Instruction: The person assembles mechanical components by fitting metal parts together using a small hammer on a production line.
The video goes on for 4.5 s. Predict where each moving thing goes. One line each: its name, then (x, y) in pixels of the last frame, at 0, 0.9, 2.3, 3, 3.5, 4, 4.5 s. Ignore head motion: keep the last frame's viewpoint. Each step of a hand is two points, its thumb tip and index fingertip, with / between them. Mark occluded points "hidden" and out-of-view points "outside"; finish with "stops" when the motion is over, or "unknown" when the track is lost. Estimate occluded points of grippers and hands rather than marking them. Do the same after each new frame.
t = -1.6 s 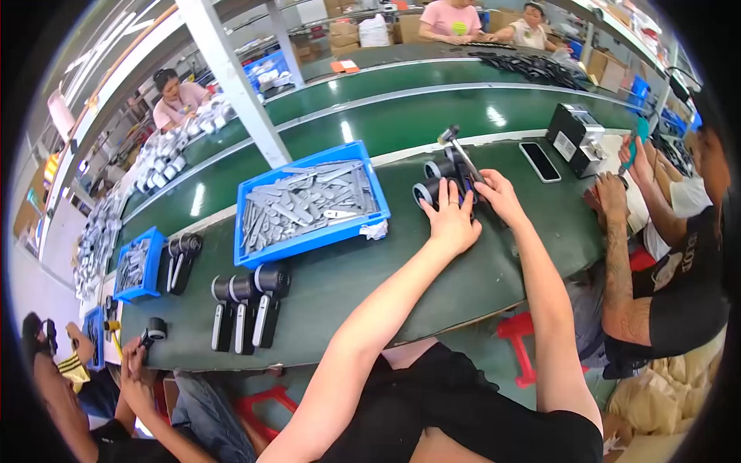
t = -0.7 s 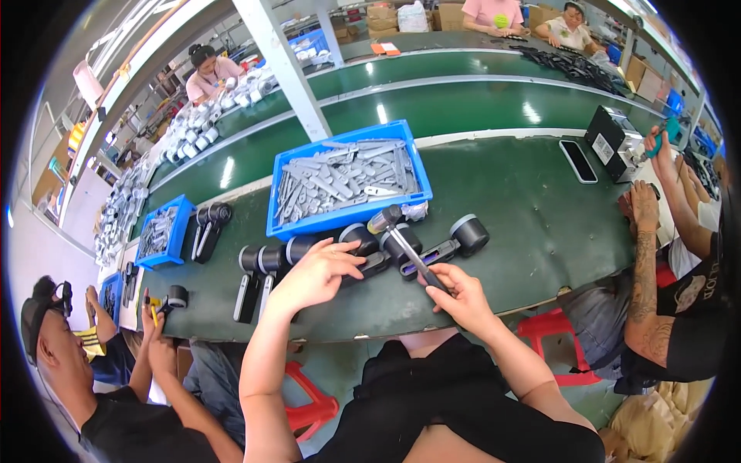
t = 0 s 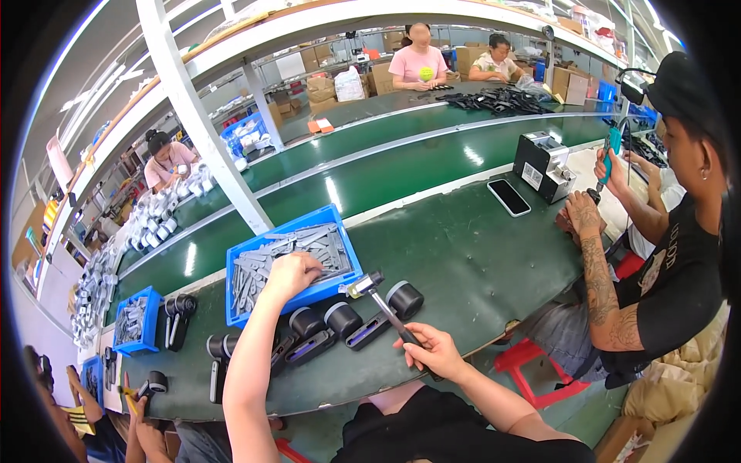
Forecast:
small soft-faced hammer with black grip: (391, 317) (431, 317) (422, 354) (420, 361) (405, 369) (408, 369) (399, 368)
black handheld fan: (387, 315) (390, 309) (384, 349) stops
gray cover strip: hidden (376, 317) (370, 355) (368, 356) stops
left hand: (316, 273)/(322, 266) (384, 327)/(363, 325) (373, 360)/(371, 349) (373, 360)/(369, 355) (358, 362)/(354, 350) (354, 362)/(344, 341) (355, 363)/(344, 340)
right hand: (407, 347)/(401, 325) (440, 344)/(432, 322) (441, 390)/(437, 364) (445, 392)/(435, 362) (432, 398)/(422, 371) stops

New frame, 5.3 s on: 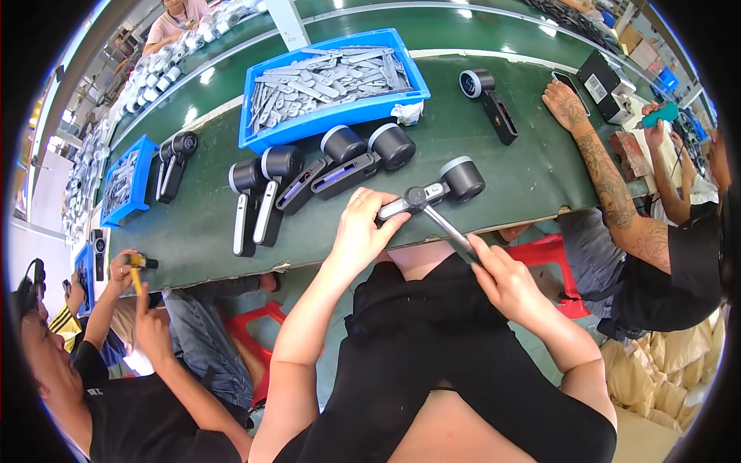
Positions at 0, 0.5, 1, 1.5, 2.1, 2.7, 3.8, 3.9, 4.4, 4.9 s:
small soft-faced hammer with black grip: (448, 228) (434, 229) (418, 234) (451, 223) (477, 222) (490, 187) (479, 164) (479, 162) stops
black handheld fan: (435, 191) (435, 191) (435, 194) (437, 193) (436, 196) (449, 193) (199, 173) stops
gray cover strip: (409, 201) (411, 199) (410, 202) (409, 202) (413, 202) (436, 194) (197, 184) (197, 184) hidden hidden
gray cover strip: hidden hidden hidden hidden hidden hidden hidden (308, 98) (311, 97) (347, 178)
left hand: (404, 218)/(392, 203) (403, 221)/(390, 203) (403, 221)/(391, 205) (402, 221)/(392, 204) (401, 222)/(391, 203) (422, 214)/(430, 186) (306, 110)/(308, 99) (306, 111)/(310, 96) (309, 108)/(304, 96) (357, 185)/(345, 166)
right hand: (479, 272)/(474, 235) (471, 269)/(465, 228) (460, 276)/(450, 235) (478, 268)/(473, 230) (497, 265)/(496, 228) (497, 239)/(501, 203) (482, 203)/(484, 171) stops

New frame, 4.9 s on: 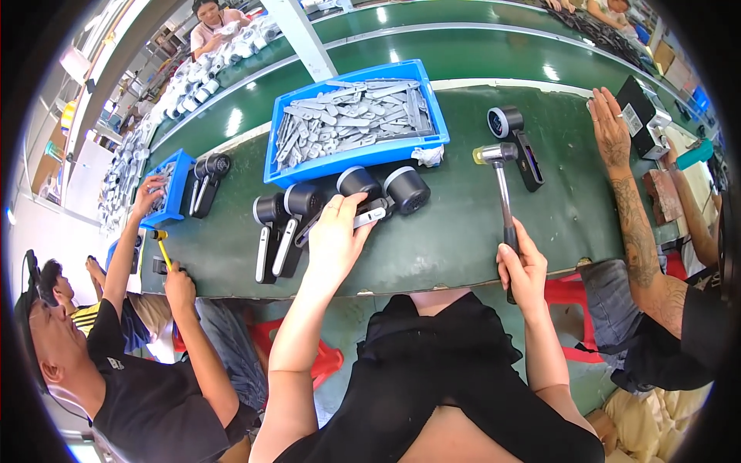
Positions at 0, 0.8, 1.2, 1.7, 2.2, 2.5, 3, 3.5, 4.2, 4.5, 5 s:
small soft-faced hammer with black grip: (505, 206) (495, 225) (458, 227) (446, 224) (446, 213) (445, 215) (427, 245) (412, 254) (424, 245) (395, 267) (443, 229)
black handheld fan: (384, 206) (400, 212) (403, 212) (405, 212) (403, 212) (403, 213) (398, 216) (398, 216) (396, 220) stops
gray cover strip: (366, 218) (387, 213) (390, 218) (388, 223) (389, 223) (387, 225) (381, 230) (386, 227) (384, 228) (388, 223) (381, 228)
left hand: (375, 225)/(364, 206) (384, 220)/(382, 207) (388, 225)/(386, 211) (390, 225)/(387, 219) (391, 225)/(388, 222) (391, 233)/(375, 217) (382, 244)/(368, 234) stops
right hand: (502, 247)/(507, 214) (495, 271)/(501, 237) (478, 274)/(479, 237) (471, 262)/(467, 227) (475, 256)/(467, 219) (474, 259)/(468, 219) (458, 284)/(449, 249) (451, 290)/(439, 255) (455, 288)/(446, 254) (437, 297)/(423, 265) (469, 267)/(463, 232)

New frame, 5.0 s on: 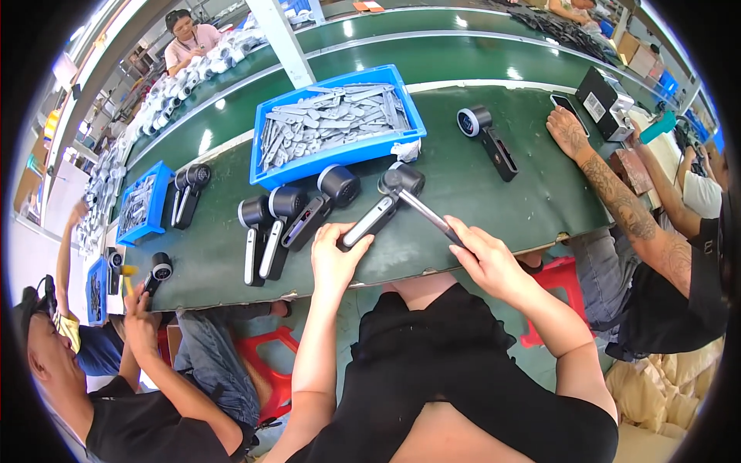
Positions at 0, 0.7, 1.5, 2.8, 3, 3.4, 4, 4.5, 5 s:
small soft-faced hammer with black grip: (430, 215) (479, 179) (478, 186) (489, 188) (487, 187) (480, 199) (445, 219) (414, 222) (418, 208)
black handheld fan: (386, 205) (227, 198) (153, 266) (153, 266) (153, 266) (153, 266) (153, 266) (153, 266) hidden
black handheld fan: (321, 204) (321, 204) (321, 204) (326, 200) (359, 205) (375, 211) stops
gray cover strip: (368, 221) (212, 229) (216, 229) hidden hidden hidden hidden hidden hidden
gray cover strip: hidden hidden (310, 120) (318, 218) (350, 224) (357, 220) stops
left hand: (371, 239)/(355, 231) (220, 241)/(207, 219) (322, 122)/(317, 116) (323, 218)/(305, 211) (356, 225)/(338, 213) (346, 217)/(338, 204) (359, 227)/(352, 214) (361, 225)/(355, 212) (359, 225)/(356, 219)
right hand: (458, 250)/(449, 217) (482, 222)/(481, 195) (482, 223)/(481, 195) (490, 219)/(490, 192) (489, 219)/(487, 193) (486, 235)/(484, 206) (464, 261)/(458, 230) (446, 257)/(435, 224) (445, 247)/(434, 212)

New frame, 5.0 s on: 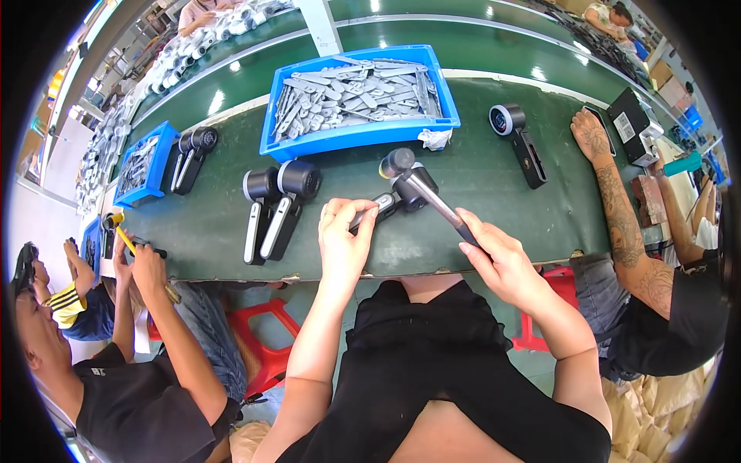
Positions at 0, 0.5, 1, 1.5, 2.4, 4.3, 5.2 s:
small soft-faced hammer with black grip: (438, 204) (428, 206) (417, 224) (418, 221) (422, 223) (424, 224) (530, 160)
black handheld fan: (393, 201) (393, 201) (386, 203) (386, 205) (386, 205) (396, 205) (423, 188)
gray cover strip: (372, 211) (367, 213) (352, 221) (352, 222) (351, 222) (369, 221) hidden
left hand: (371, 212)/(369, 206) (369, 213)/(366, 209) (357, 224)/(350, 217) (363, 226)/(353, 217) (367, 226)/(356, 213) (365, 230)/(351, 217) (360, 207)/(363, 185)
right hand: (461, 249)/(455, 211) (460, 254)/(453, 215) (454, 263)/(442, 228) (452, 265)/(443, 228) (447, 268)/(439, 231) (449, 268)/(443, 232) (532, 203)/(538, 175)

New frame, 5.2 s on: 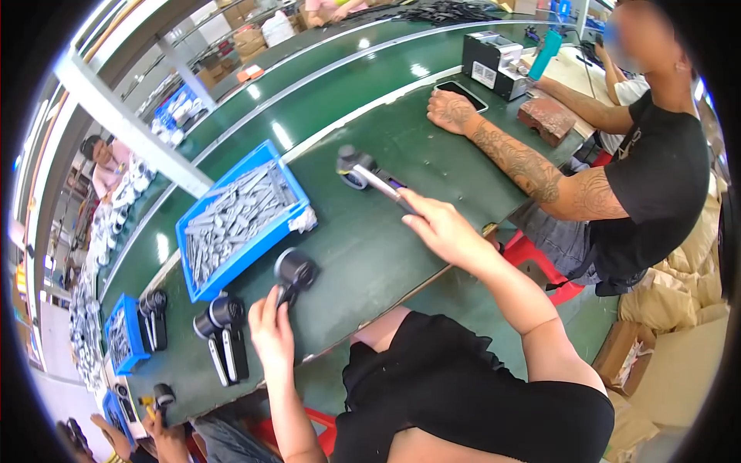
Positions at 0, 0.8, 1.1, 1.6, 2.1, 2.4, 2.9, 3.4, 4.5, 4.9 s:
small soft-faced hammer with black grip: (384, 189) (394, 190) (399, 201) (406, 196) (406, 197) (406, 197) (406, 197) (413, 192) (379, 272) (372, 268)
black handheld fan: (288, 285) (233, 318) stops
black handheld fan: (377, 177) (349, 228) (334, 269) stops
gray cover strip: hidden hidden hidden (217, 203) (280, 261) (303, 259) (322, 256) (299, 257) (329, 275) (328, 274)
left hand: (282, 309)/(273, 291) (343, 257)/(341, 215) (281, 247)/(278, 238) (226, 205)/(222, 210) (267, 260)/(263, 259) (286, 281)/(280, 272) (321, 262)/(311, 260) (305, 272)/(298, 252) (327, 281)/(324, 267) (328, 280)/(325, 273)
right hand: (407, 224)/(400, 195) (417, 223)/(407, 198) (419, 222)/(407, 206) (422, 217)/(410, 200) (421, 216)/(409, 199) (421, 215)/(410, 200) (422, 215)/(411, 199) (425, 213)/(417, 195) (412, 301)/(399, 271) (411, 293)/(394, 263)

